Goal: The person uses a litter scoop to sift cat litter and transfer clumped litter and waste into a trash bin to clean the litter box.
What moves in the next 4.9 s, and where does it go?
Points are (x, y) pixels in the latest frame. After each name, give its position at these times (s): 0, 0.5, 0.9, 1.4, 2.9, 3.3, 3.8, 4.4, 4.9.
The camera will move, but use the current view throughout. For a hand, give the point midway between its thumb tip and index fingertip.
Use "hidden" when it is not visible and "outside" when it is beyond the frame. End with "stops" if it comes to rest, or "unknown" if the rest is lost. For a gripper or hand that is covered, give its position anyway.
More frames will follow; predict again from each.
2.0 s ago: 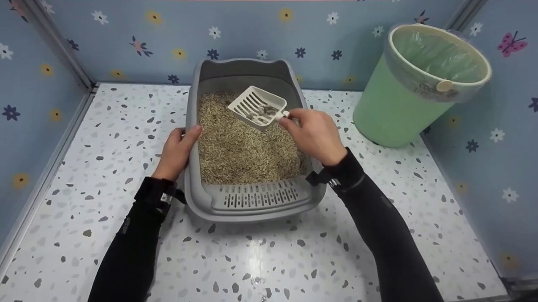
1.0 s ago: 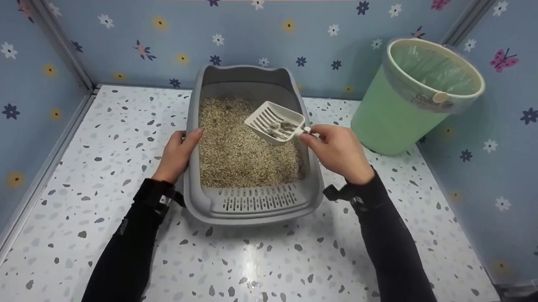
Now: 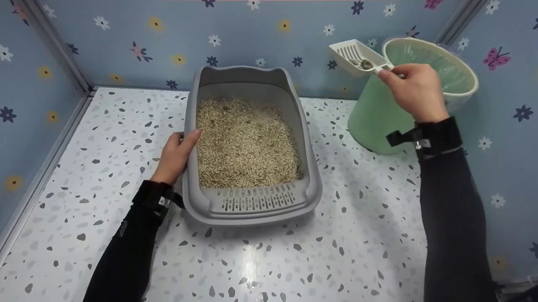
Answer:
white slotted litter scoop: (360, 58) (410, 52) (419, 56) (412, 60) (242, 118) (237, 129) (238, 127) (239, 132) (239, 132)
bunch of litter clumps: (365, 65) (417, 55) (422, 61) hidden hidden hidden hidden hidden hidden
right hand: (373, 73) (423, 62) (429, 66) (428, 71) (261, 121) (253, 137) (252, 139) (277, 105) (288, 118)

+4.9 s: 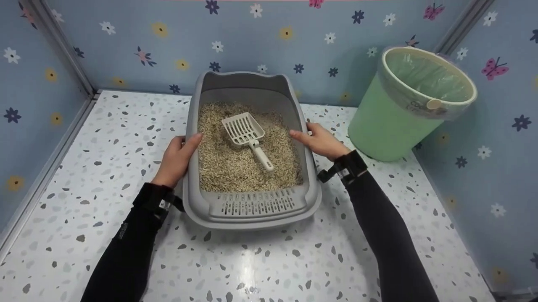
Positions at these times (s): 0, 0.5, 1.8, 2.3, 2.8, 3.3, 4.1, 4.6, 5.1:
gray plastic litter box: (250, 151) (254, 153) (250, 155) (243, 149) (244, 146) (240, 143) (239, 143) (238, 149) (238, 148)
left hand: (190, 132) (196, 149) (171, 111) (161, 132) (158, 128) (160, 124) (155, 146) (164, 153) (152, 114)
right hand: (288, 123) (291, 124) (318, 159) (317, 138) (317, 142) (313, 151) (314, 146) (316, 137) (301, 141)

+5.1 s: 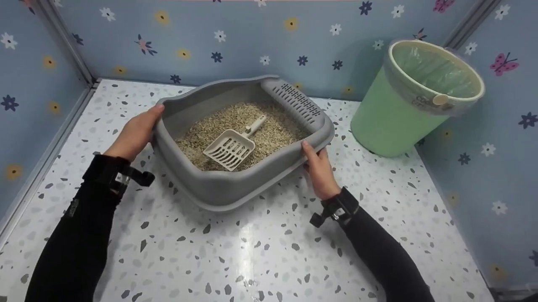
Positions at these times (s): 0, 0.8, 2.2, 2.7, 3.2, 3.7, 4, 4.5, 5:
gray plastic litter box: (240, 141) (244, 144) (252, 148) stops
white slotted litter scoop: (232, 148) (232, 148) (232, 148) (232, 148) (248, 160) (247, 161) (235, 136) (256, 127) (274, 119)
left hand: (154, 105) (174, 119) (197, 138) (196, 144) (197, 144) (195, 143) stops
right hand: (304, 135) (292, 141) (300, 131) (305, 106) (248, 122) (243, 132) (262, 115) (274, 98) (279, 93)

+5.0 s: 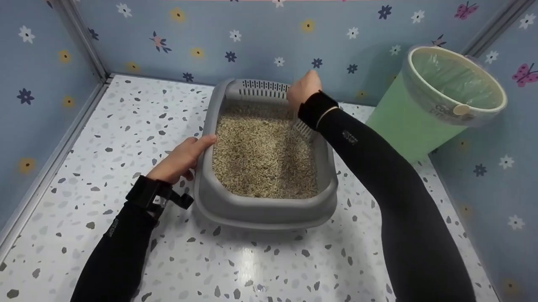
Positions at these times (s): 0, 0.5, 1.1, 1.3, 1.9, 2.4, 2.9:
white slotted litter scoop: (303, 128) (295, 126) (288, 128) (282, 130) (248, 137) (244, 138) (248, 123)
right hand: (294, 96) (303, 103) (298, 114) (292, 118) (259, 136) (258, 138) (274, 129)

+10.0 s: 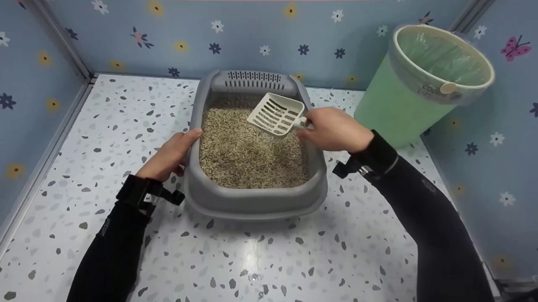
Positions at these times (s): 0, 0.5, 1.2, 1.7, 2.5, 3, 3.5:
white slotted litter scoop: (277, 115) (272, 111) hidden hidden (231, 99) (227, 119) (223, 116)
right hand: (295, 129) (289, 106) (243, 96) (224, 85) (236, 82) (244, 112) (250, 111)

